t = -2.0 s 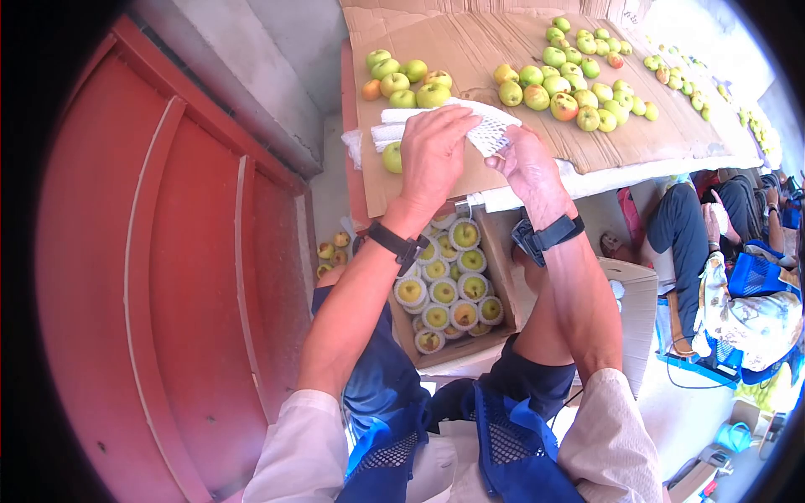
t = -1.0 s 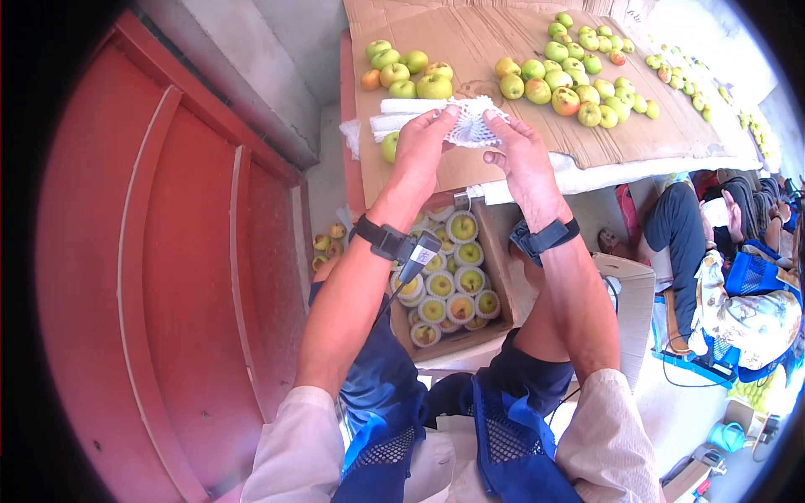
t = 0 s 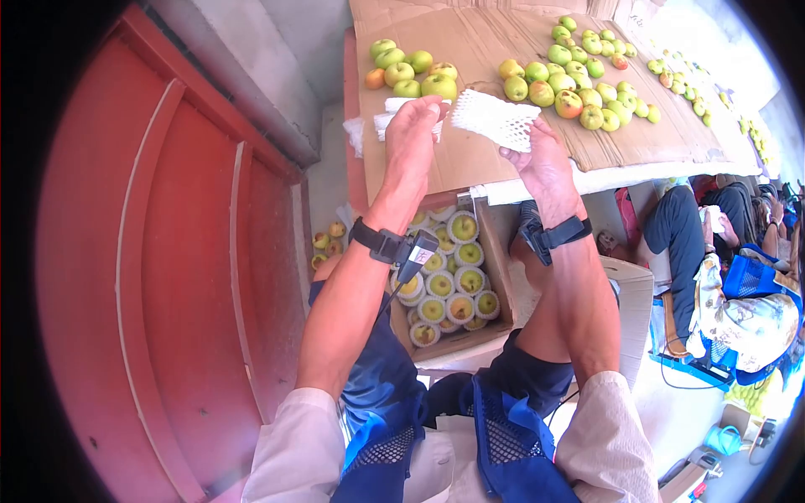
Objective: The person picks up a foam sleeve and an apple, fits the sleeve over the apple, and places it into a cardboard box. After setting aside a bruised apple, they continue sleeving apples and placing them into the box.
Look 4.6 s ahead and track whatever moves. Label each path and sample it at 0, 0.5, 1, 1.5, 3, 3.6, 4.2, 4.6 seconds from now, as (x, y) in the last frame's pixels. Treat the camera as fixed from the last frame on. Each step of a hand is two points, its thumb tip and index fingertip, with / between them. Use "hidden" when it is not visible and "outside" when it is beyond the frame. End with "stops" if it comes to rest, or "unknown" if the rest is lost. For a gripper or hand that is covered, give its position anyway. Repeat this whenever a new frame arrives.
white foam net sleeve: (494, 119) (496, 125) (493, 135) (480, 133) (434, 95) (433, 101) (445, 111) (448, 114)
yellow-green apple with red blush and bruise: (569, 104) (569, 104) (569, 104) (569, 104) (561, 104) (535, 108) (506, 106) (497, 115)
left hand: (436, 106)/(443, 101) (435, 109)/(437, 100) (468, 123)/(468, 118) (465, 126)/(468, 124) (407, 97)/(412, 93) (409, 101)/(415, 98) (428, 110)/(435, 105) (436, 114)/(443, 106)
right hand: (522, 120)/(509, 109) (519, 126)/(507, 110) (511, 130)/(500, 114) (498, 124)/(489, 111) (556, 113)/(575, 96) (546, 112)/(535, 105) (516, 119)/(505, 95) (508, 132)/(497, 97)

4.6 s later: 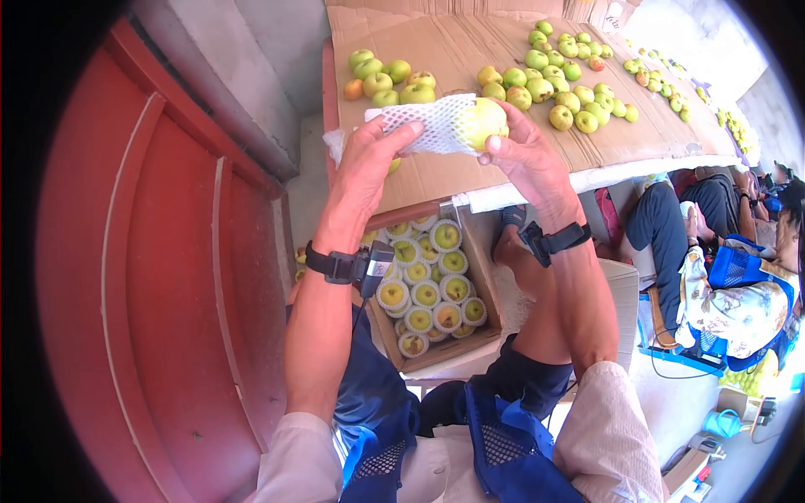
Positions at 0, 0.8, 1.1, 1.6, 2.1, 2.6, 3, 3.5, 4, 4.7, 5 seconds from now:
white foam net sleeve: (430, 124) (452, 117) (449, 120) (457, 126) (454, 124) (454, 120) (460, 118) (460, 117) (453, 118) (458, 126) (458, 128)
yellow-green apple with red blush and bruise: (482, 124) (476, 128) (472, 131) (478, 132) (472, 138) (459, 139) (461, 140) (451, 136) (439, 130) (454, 139) (458, 142)
left hand: (418, 125)/(424, 116) (449, 136)/(447, 126) (442, 141)/(444, 129) (441, 145)/(443, 134) (465, 149)/(442, 132) (457, 151)/(441, 117) (457, 152)/(439, 116) (452, 153)/(430, 116) (440, 148)/(417, 113) (451, 160)/(432, 124) (454, 163)/(434, 129)
right hand: (491, 141)/(478, 105) (461, 153)/(491, 101) (458, 159)/(483, 108) (455, 154)/(484, 114) (456, 157)/(482, 114) (461, 160)/(473, 114) (480, 147)/(480, 127) (479, 158)/(474, 143) (463, 171)/(459, 154) (462, 158)/(478, 118) (459, 160)/(479, 116)

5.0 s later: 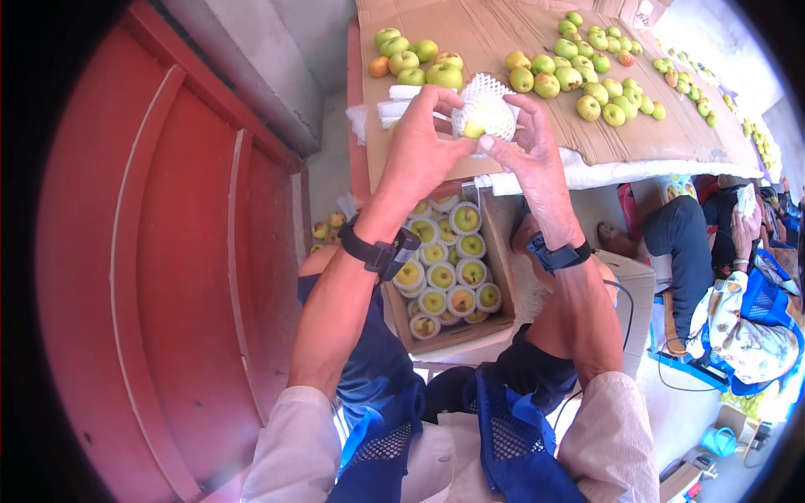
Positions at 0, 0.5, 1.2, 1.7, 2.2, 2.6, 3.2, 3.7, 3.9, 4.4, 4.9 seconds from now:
white foam net sleeve: (484, 108) (485, 113) (498, 105) (498, 106) (499, 107) (506, 110) (503, 128) (511, 139) (520, 132) (501, 121) (479, 122)
yellow-green apple with red blush and bruise: (483, 121) (488, 123) (501, 118) (498, 119) (504, 115) (514, 113) (505, 124) (510, 131) (522, 125) (500, 115) (489, 122)
left hand: (478, 143)/(459, 108) (475, 144)/(461, 118) (482, 138)/(462, 100) (461, 119)/(467, 104) (461, 120)/(468, 103) (476, 133)/(484, 121) (451, 103)/(453, 95) (456, 128)/(460, 123) (462, 125)/(470, 121) (452, 109)/(466, 104) (498, 141)/(463, 97)
right hand: (483, 141)/(506, 97) (481, 142)/(504, 102) (520, 129)/(518, 89) (506, 122)/(502, 95) (487, 131)/(516, 95) (499, 133)/(517, 89) (507, 171)/(514, 89) (526, 168)/(503, 101) (554, 141)/(506, 108) (516, 135)/(499, 108) (480, 141)/(487, 103)

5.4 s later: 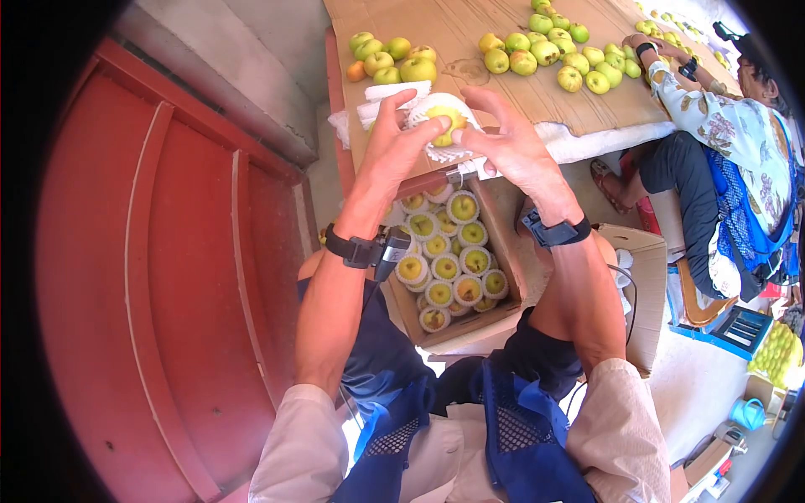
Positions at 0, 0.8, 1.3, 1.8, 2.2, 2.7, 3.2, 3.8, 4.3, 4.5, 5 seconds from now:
white foam net sleeve: (440, 121) (441, 120) (436, 123) (429, 120) (423, 114) (423, 119) (423, 114) (416, 115) (414, 120) (419, 126) (423, 127)
yellow-green apple with red blush and bruise: (443, 124) (439, 122) (433, 124) (428, 124) (424, 120) (421, 123) (416, 111) (407, 110) (409, 122) (417, 128) (417, 128)
left hand: (442, 120)/(420, 95) (440, 118)/(413, 95) (435, 119)/(411, 97) (429, 119)/(408, 94) (420, 116)/(400, 87) (423, 128)/(401, 93) (427, 136)/(398, 78) (411, 141)/(409, 79) (408, 138)/(410, 97) (417, 144)/(418, 105) (420, 148)/(419, 97)
right hand: (455, 136)/(466, 100) (474, 119)/(473, 111) (465, 118)/(463, 104) (452, 124)/(461, 95) (440, 136)/(455, 107) (456, 133)/(461, 102) (454, 139)/(452, 90) (455, 132)/(433, 87) (443, 114)/(433, 103) (440, 108)/(440, 108) (442, 106)/(443, 115)

